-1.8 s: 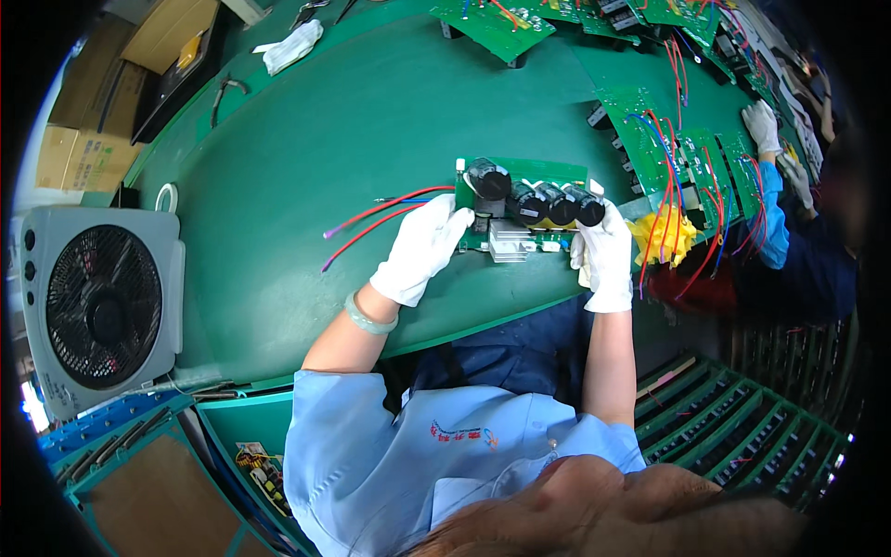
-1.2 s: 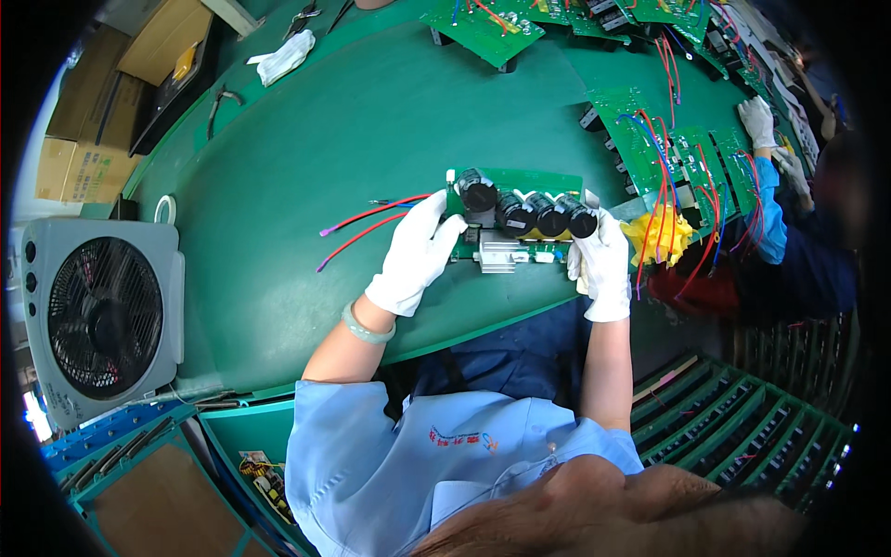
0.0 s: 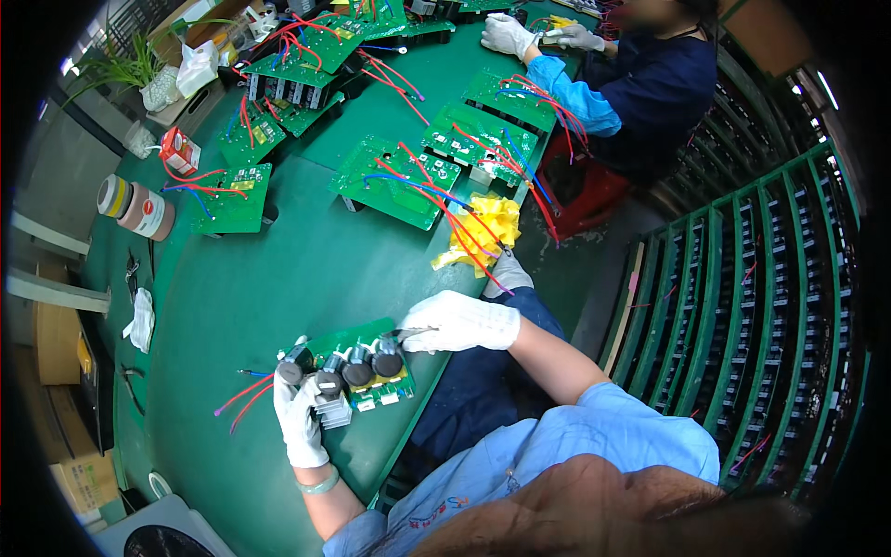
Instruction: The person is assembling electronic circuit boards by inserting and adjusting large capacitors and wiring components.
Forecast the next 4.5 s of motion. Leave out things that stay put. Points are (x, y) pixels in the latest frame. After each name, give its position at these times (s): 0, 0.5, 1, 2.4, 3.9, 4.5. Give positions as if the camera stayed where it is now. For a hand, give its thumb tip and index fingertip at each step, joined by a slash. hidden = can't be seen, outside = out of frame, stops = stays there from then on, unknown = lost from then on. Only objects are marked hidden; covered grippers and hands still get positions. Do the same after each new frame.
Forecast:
green circuit board with four black capacitors: (348, 373) (367, 394) (386, 391) (385, 397) (366, 354) (362, 358)
thin flat metal blade tool: (414, 331) (393, 360) (384, 358) (374, 368) (487, 273) (468, 315)
left hand: (319, 379)/(300, 345) (334, 391)/(314, 353) (354, 391)/(334, 350) (356, 396)/(336, 355) (324, 361)/(311, 341) (316, 363)/(306, 346)
right hand: (410, 347)/(408, 340) (405, 363)/(387, 347) (404, 361)/(382, 348) (399, 362)/(380, 355) (488, 287)/(484, 265) (461, 331)/(450, 310)

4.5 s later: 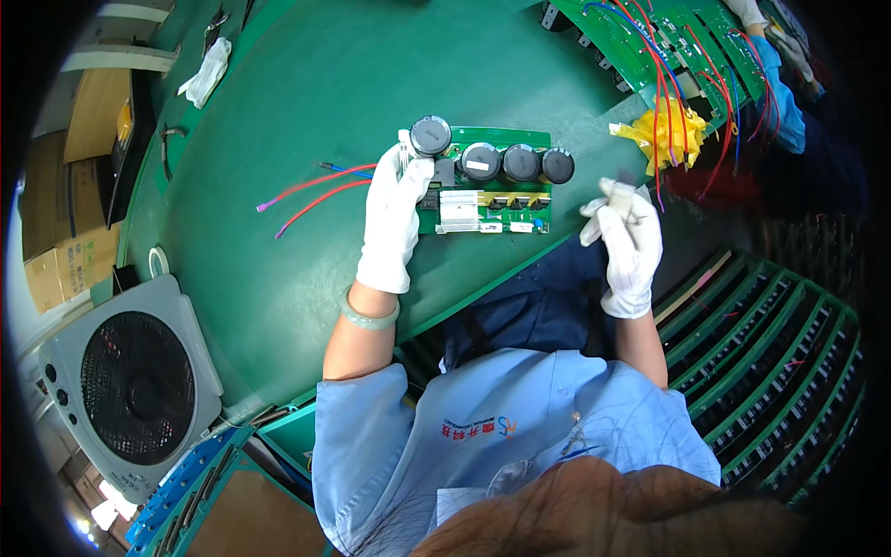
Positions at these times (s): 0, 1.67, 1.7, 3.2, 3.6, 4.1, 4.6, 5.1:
thin flat metal blade tool: (621, 201) (566, 238) (563, 237) (561, 203) (583, 182) (572, 199) (537, 213) (514, 207)
left hand: (427, 160)/(416, 138) (421, 170)/(408, 136) (420, 170)/(408, 136) (445, 170)/(430, 138) (431, 163)/(442, 139) (453, 176)/(429, 133) (449, 192)/(415, 129) (454, 193)/(419, 131)
right hand: (606, 211)/(605, 184) (564, 244)/(569, 231) (563, 245)/(568, 232) (576, 225)/(575, 206) (603, 207)/(602, 175) (599, 215)/(590, 186) (567, 240)/(557, 209) (548, 240)/(530, 201)

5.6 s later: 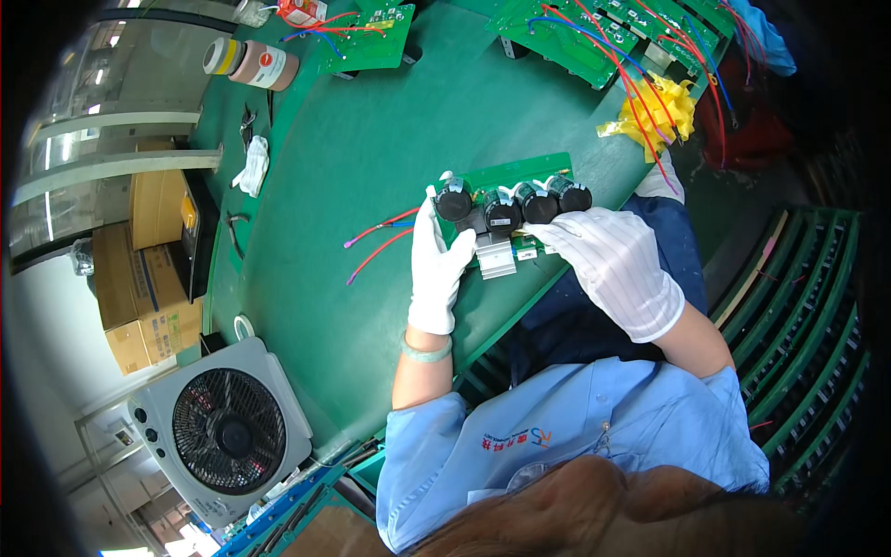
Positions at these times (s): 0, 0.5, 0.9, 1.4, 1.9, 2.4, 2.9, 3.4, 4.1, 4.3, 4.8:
green circuit board with four black capacitors: (510, 213) (509, 216) (515, 217) (513, 224) (516, 228) (518, 222) (516, 221) (506, 217) (492, 218) stops
thin flat metal blade tool: (528, 234) (605, 230) (575, 273) (559, 286) (557, 305) (567, 288) (572, 301) (595, 214) (586, 216) (577, 226) (587, 211)
left hand: (475, 235)/(436, 188) (473, 235)/(435, 187) (475, 237)/(439, 188) (494, 267)/(441, 190) (500, 263)/(447, 194) (494, 253)/(444, 189) (487, 249)/(444, 191) (479, 240)/(439, 187) (457, 238)/(424, 190) stops
right hand: (570, 253)/(545, 221) (637, 242)/(626, 224) (599, 258)/(579, 254) (579, 280)/(557, 279) (591, 293)/(568, 289) (603, 278)/(580, 272) (609, 294)/(588, 288) (605, 234)/(606, 216) (603, 227)/(605, 221) (595, 233)/(598, 227) (603, 219)/(613, 217)

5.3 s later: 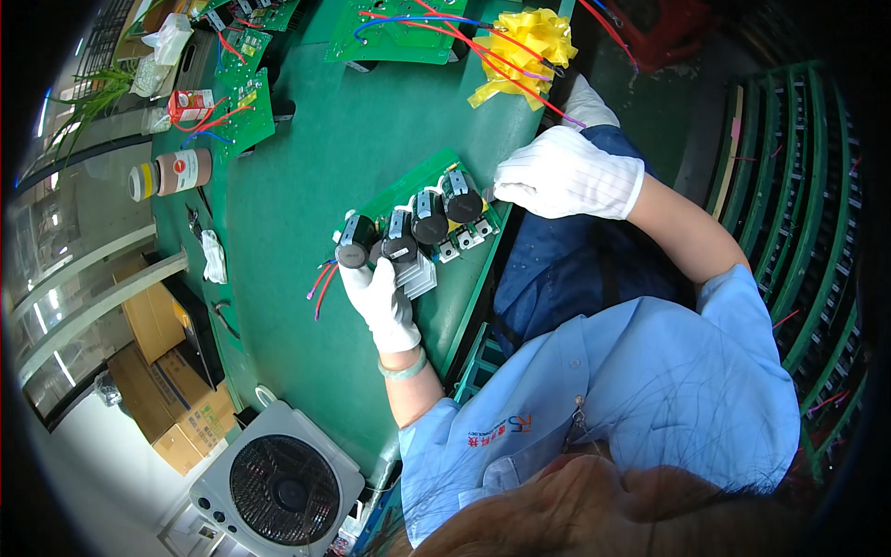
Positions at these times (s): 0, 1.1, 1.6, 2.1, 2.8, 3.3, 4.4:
green circuit board with four black capacitors: (418, 223) (417, 211) (422, 209) (419, 211) (429, 218) (401, 216) (414, 206)
thin flat metal blade tool: (490, 194) (510, 243) hidden hidden (465, 123) (493, 186) (493, 160)
strip of yellow tape: (469, 217) (458, 263) (547, 53) hidden hidden hidden hidden
left hand: (388, 256)/(344, 227) (409, 256)/(362, 216) (415, 254)/(364, 214) (413, 258)/(364, 215) (379, 250)/(359, 218) (395, 271)/(409, 265) (363, 245)/(348, 221)
right hand: (506, 197)/(520, 190) (519, 241)/(558, 225) (556, 55)/(605, 68) (580, 110)/(573, 110) (466, 151)/(450, 134) (510, 187)/(476, 192) (493, 158)/(453, 149)

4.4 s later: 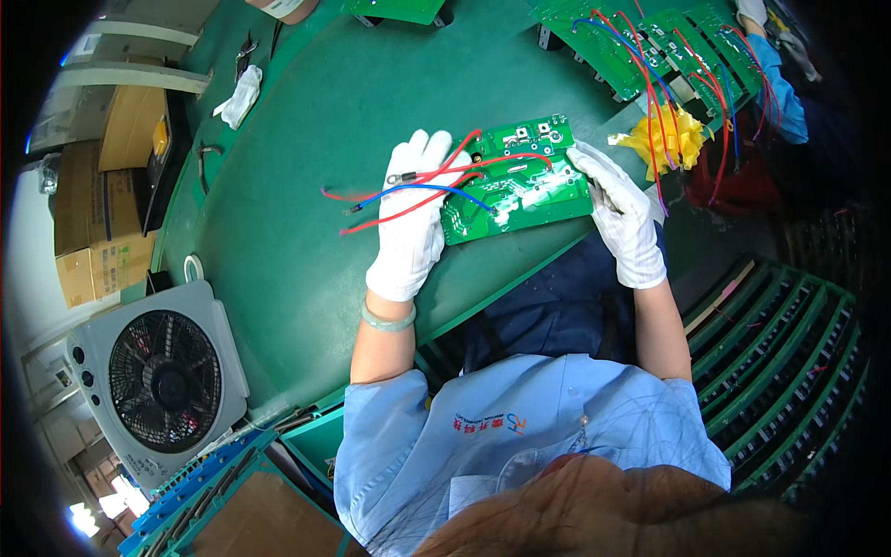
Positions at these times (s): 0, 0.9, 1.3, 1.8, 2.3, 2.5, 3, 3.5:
green circuit board with four black capacitors: (512, 178) (459, 152) (460, 156) (470, 167) (488, 183) stops
thin flat metal blade tool: (597, 191) (581, 143) (583, 151) (590, 168) (513, 202) (511, 191) (539, 184) (576, 150)
left hand: (442, 177)/(442, 146) (395, 175)/(397, 163) (405, 180)/(403, 169) (409, 182)/(416, 176) (426, 188)/(428, 177) stops
right hand: (593, 189)/(577, 159) (566, 156)/(550, 139) (567, 162)/(553, 147) (565, 179)/(555, 166) (530, 213)/(515, 191) (525, 197)/(520, 187) (549, 201)/(544, 179) (578, 170)/(575, 151)

